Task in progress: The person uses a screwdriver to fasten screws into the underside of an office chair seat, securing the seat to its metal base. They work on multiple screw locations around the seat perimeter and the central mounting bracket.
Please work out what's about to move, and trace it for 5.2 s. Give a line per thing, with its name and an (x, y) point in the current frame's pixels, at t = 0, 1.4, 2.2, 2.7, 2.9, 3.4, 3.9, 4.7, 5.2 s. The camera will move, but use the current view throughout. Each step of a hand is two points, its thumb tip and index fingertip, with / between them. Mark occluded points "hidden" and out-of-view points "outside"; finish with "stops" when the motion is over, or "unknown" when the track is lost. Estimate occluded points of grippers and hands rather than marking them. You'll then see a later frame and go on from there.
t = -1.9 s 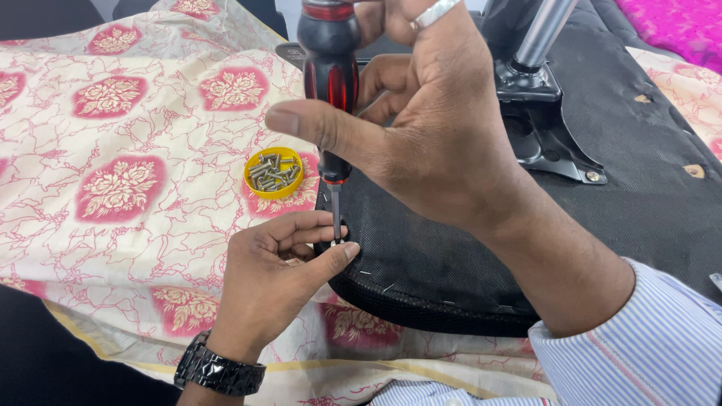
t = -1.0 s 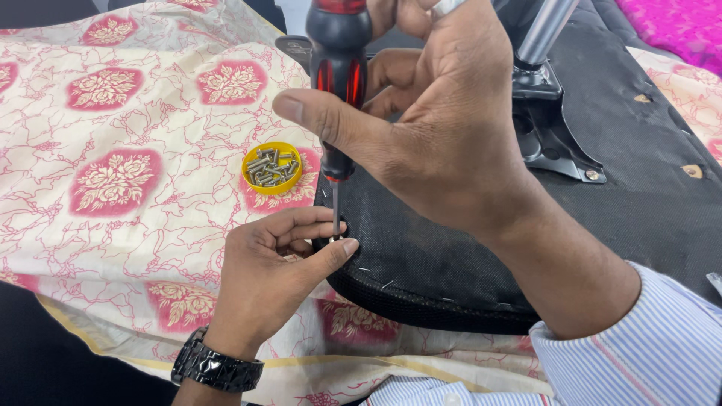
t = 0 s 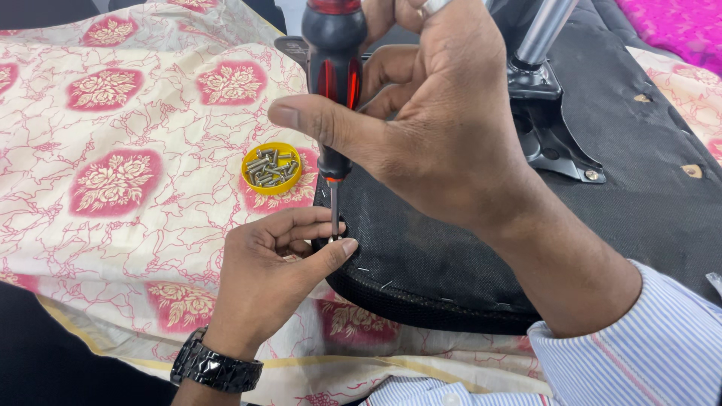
black and red screwdriver: (334, 122) (327, 127) (326, 125) (331, 126) (327, 126) (322, 128) (322, 127) (316, 139) (333, 159)
right hand: (300, 107)/(376, 44) (298, 116)/(354, 45) (298, 118)/(336, 31) (308, 113)/(347, 27) (310, 103)/(323, 14) (309, 115)/(320, 36) (305, 118)/(314, 21) (277, 137)/outside (286, 144)/(307, 10)

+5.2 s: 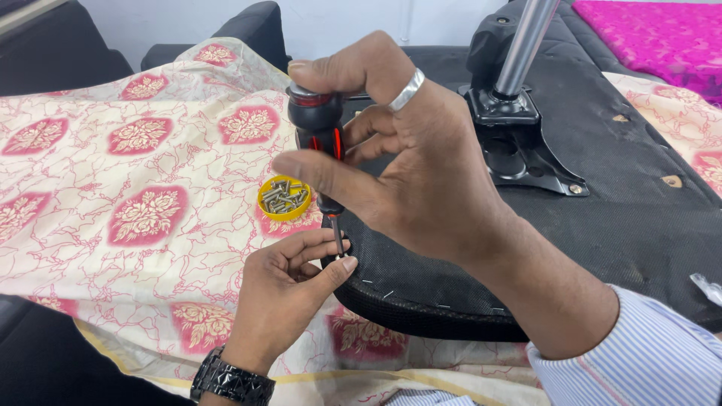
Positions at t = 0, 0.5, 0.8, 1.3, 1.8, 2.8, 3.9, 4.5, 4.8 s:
black and red screwdriver: (326, 176) (342, 178) (332, 181) (340, 178) (337, 175) (337, 176) (343, 163) stops
silver screw: (341, 257) (342, 258) (343, 260) (343, 263) (343, 263) (345, 260) (358, 245) (355, 249) (352, 251)
right hand: (293, 167)/(304, 80) (316, 176)/(346, 85) (317, 191)/(339, 87) (314, 186)/(334, 76) (327, 183)/(326, 65) (317, 187)/(334, 80) (332, 174)/(334, 91) (328, 168)/(342, 79) (339, 173)/(356, 85)

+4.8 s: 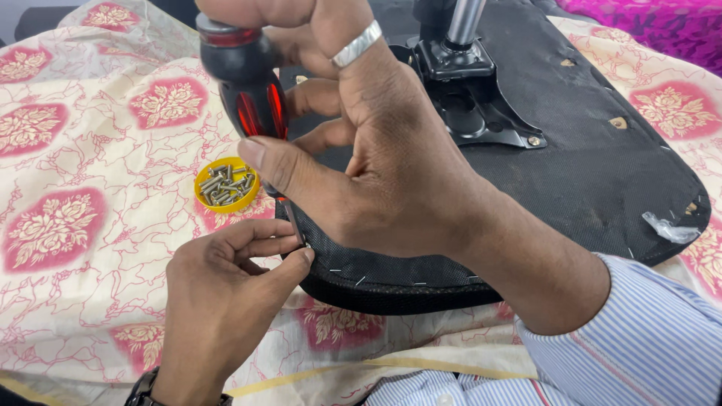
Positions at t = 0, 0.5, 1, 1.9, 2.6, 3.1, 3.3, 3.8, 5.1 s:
black and red screwdriver: (267, 141) (255, 138) (259, 138) (309, 129) (313, 133) (310, 143) (274, 142) (256, 155) (239, 164)
silver screw: (306, 246) (301, 245) (305, 244) hidden hidden (310, 252) (297, 255) (290, 264) (278, 263)
left hand: (304, 254)/(288, 232) (302, 255)/(287, 231) (302, 255)/(289, 232) (314, 250)/(296, 235) (304, 260)/(284, 243) (310, 253)/(296, 236) (297, 256)/(288, 234) (291, 263)/(284, 230) (291, 259)/(286, 230)
right hand: (269, 154)/(270, 21) (253, 144)/(251, 35) (258, 142)/(275, 52) (286, 128)/outside (291, 108)/outside (298, 132)/(335, 31) (242, 119)/outside (229, 140)/(254, 22) (203, 159)/(210, 17)

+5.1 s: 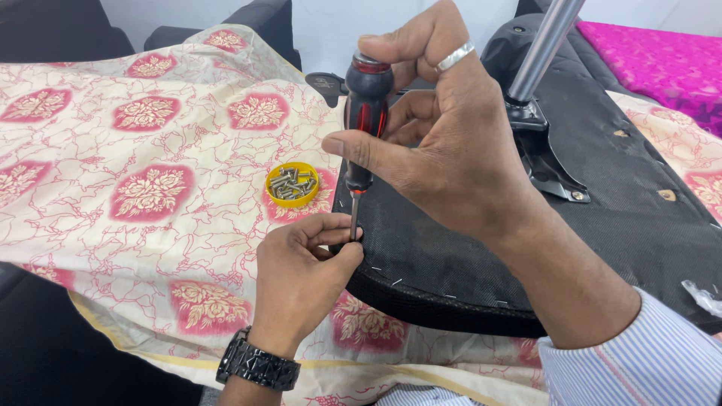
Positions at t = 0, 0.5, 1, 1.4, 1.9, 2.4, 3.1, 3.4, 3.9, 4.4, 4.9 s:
black and red screwdriver: (361, 151) (361, 159) (357, 162) (361, 156) (375, 158) (371, 150) (360, 146) (360, 147) (376, 153) (359, 151) (362, 145)
left hand: (352, 248)/(351, 225) (346, 256)/(342, 221) (346, 257)/(347, 234) (343, 258)/(346, 236) (326, 230)/(334, 217) (353, 260)/(348, 241) (352, 251)/(348, 236) (350, 254)/(346, 241) (232, 100)/(232, 68) (234, 108)/(223, 73) (352, 236)/(347, 194)
right hand: (336, 144)/(377, 55) (332, 146)/(372, 69) (344, 159)/(377, 85) (344, 139)/(377, 59) (343, 132)/(390, 66) (356, 126)/(386, 51) (347, 134)/(379, 57) (339, 134)/(372, 61) (354, 122)/(390, 60) (353, 123)/(388, 86) (340, 119)/(383, 63)

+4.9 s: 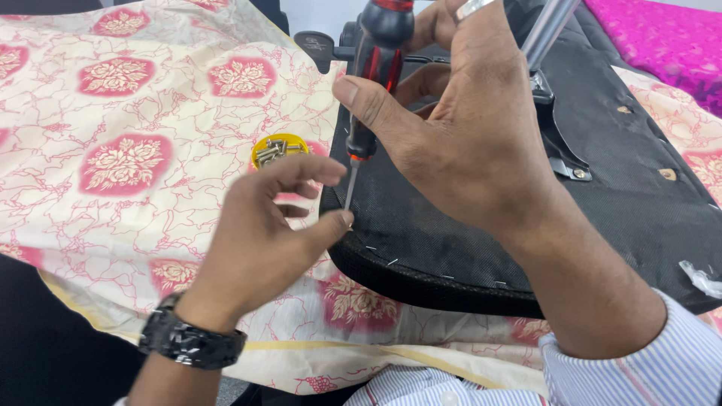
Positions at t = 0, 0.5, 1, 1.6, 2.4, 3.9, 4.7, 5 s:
black and red screwdriver: (368, 111) (349, 110) (361, 106) (361, 107) (429, 86) (492, 173) stops
left hand: (352, 216)/(347, 169) (348, 230)/(341, 212) (346, 229)/(340, 213) (349, 225)/(346, 211) (363, 220)/(361, 206) (310, 139)/(313, 124) (321, 140)/(329, 135) (321, 144)/(331, 136)
right hand: (343, 78)/(397, 7) (345, 98)/outside (353, 93)/(402, 45) (345, 98)/(391, 21) (436, 45)/(483, 12) (529, 131)/(553, 122) stops

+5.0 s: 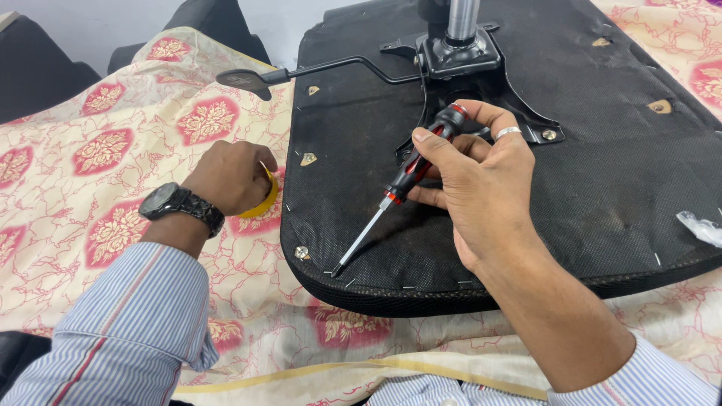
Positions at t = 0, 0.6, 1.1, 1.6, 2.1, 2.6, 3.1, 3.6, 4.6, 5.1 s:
black and red screwdriver: (402, 185) (400, 184) (400, 185) (398, 186) (396, 190) (410, 162) (443, 114) (447, 102) (367, 109) (313, 23)
silver screw: hidden hidden hidden hidden (255, 125) (306, 116) (345, 176) (340, 173) (305, 187) (222, 92)
left hand: (258, 179)/(269, 168) (257, 176)/(268, 168) (259, 176)/(271, 167) (259, 175)/(270, 170) (238, 126)/(241, 122) (289, 119)/(313, 105) (341, 149)/(362, 147) (340, 180)/(344, 165) (308, 199)/(304, 180) (226, 94)/(213, 88)
right hand: (421, 132)/(452, 108) (419, 132)/(449, 108) (418, 132)/(448, 109) (415, 134)/(446, 111) (414, 135)/(445, 111) (445, 112)/(467, 100) (480, 61)/(503, 56) (492, 54)/(520, 50) (396, 30)/(395, 56) unknown

